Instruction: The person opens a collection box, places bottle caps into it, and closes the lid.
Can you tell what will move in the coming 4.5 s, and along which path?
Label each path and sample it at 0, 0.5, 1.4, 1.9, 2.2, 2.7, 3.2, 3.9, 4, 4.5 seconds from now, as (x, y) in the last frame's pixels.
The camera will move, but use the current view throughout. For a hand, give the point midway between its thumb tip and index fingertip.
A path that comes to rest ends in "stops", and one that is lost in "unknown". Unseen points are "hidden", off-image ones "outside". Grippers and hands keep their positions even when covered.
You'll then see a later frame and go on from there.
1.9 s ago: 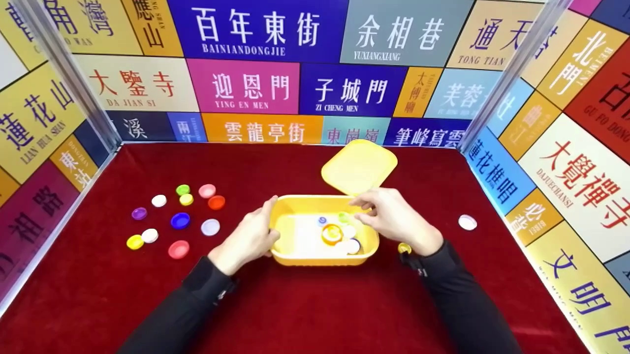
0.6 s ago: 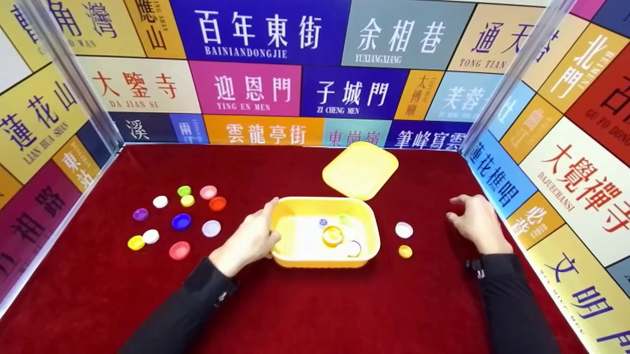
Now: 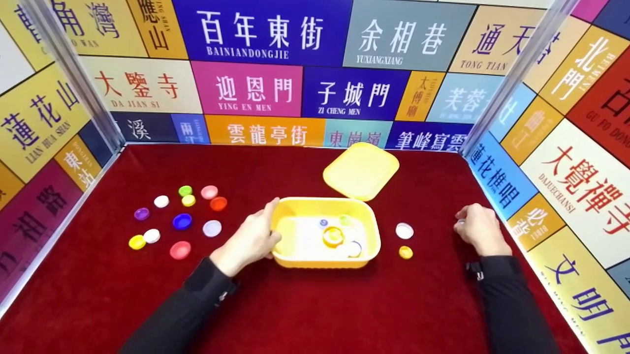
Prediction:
white bottle cap: (460, 223) (448, 221) (395, 212) (337, 235) (329, 244) (341, 252) stops
right hand: (464, 217) (451, 210) (393, 203) (335, 230) (326, 242) (333, 233) (353, 217) (398, 198) (401, 201) (399, 223)

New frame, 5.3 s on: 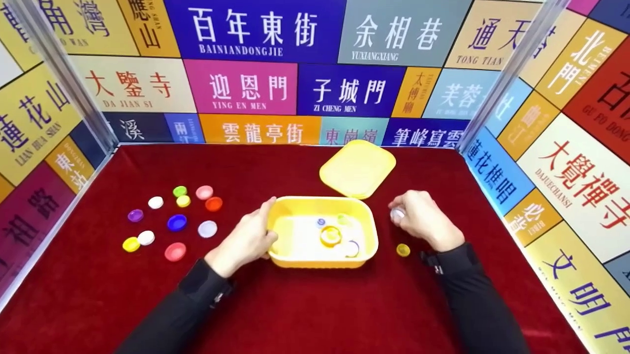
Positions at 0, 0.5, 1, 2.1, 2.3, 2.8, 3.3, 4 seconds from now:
white bottle cap: (397, 215) (375, 207) (337, 233) (346, 232) stops
right hand: (399, 207) (370, 202) (336, 229) (342, 225) (344, 223) (351, 217) (380, 205) (400, 239)

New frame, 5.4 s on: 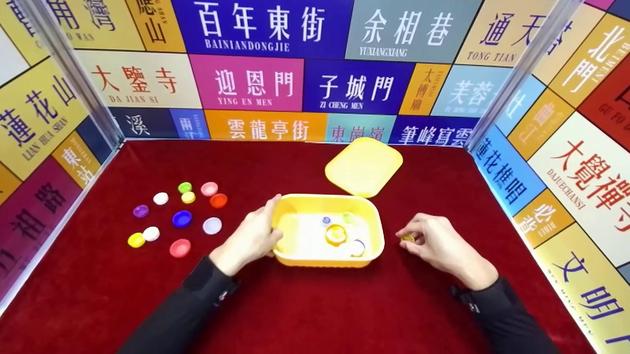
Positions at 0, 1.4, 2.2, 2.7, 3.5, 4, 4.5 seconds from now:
small yellow bottle cap: (408, 238) (347, 236) stops
left hand: (286, 208) (286, 208) (286, 208) (286, 208) (286, 208) (281, 200) (236, 210)
right hand: (404, 236) (349, 234) (359, 220) (367, 204) (373, 216) stops

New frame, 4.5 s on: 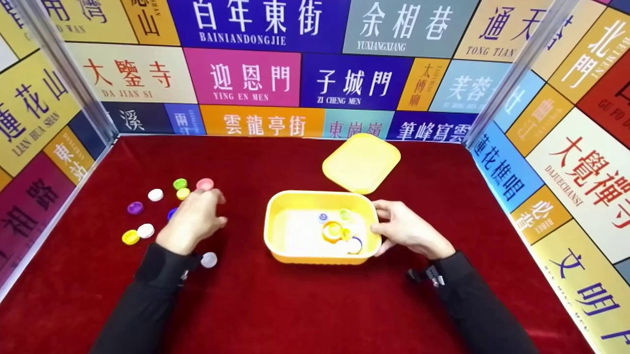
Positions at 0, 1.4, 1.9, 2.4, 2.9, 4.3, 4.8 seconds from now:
translucent white bottle cap: hidden hidden (271, 210) (304, 243) stops
left hand: (231, 207) (230, 214) (283, 204) (315, 227) (307, 220) (229, 254) (226, 252)

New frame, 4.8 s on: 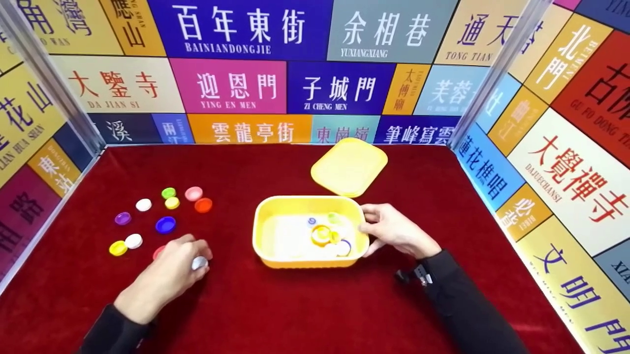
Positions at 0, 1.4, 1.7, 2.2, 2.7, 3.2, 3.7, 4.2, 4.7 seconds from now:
white bottle cap: (199, 263) (282, 230) (287, 232) stops
left hand: (215, 259) (295, 225) (299, 227) (295, 219) (276, 203) (236, 189) (213, 182) (208, 185) (209, 189)

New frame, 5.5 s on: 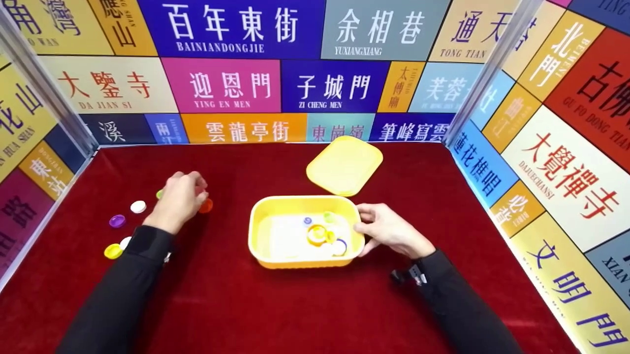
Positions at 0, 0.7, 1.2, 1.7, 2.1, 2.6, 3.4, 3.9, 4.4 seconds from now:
light pink bottle cap: (200, 189) (255, 203) (284, 229) (292, 237) (297, 233) stops
left hand: (213, 186) (270, 196) (297, 224) (304, 228) (301, 226) (286, 215) (258, 190) (231, 189) (219, 197)

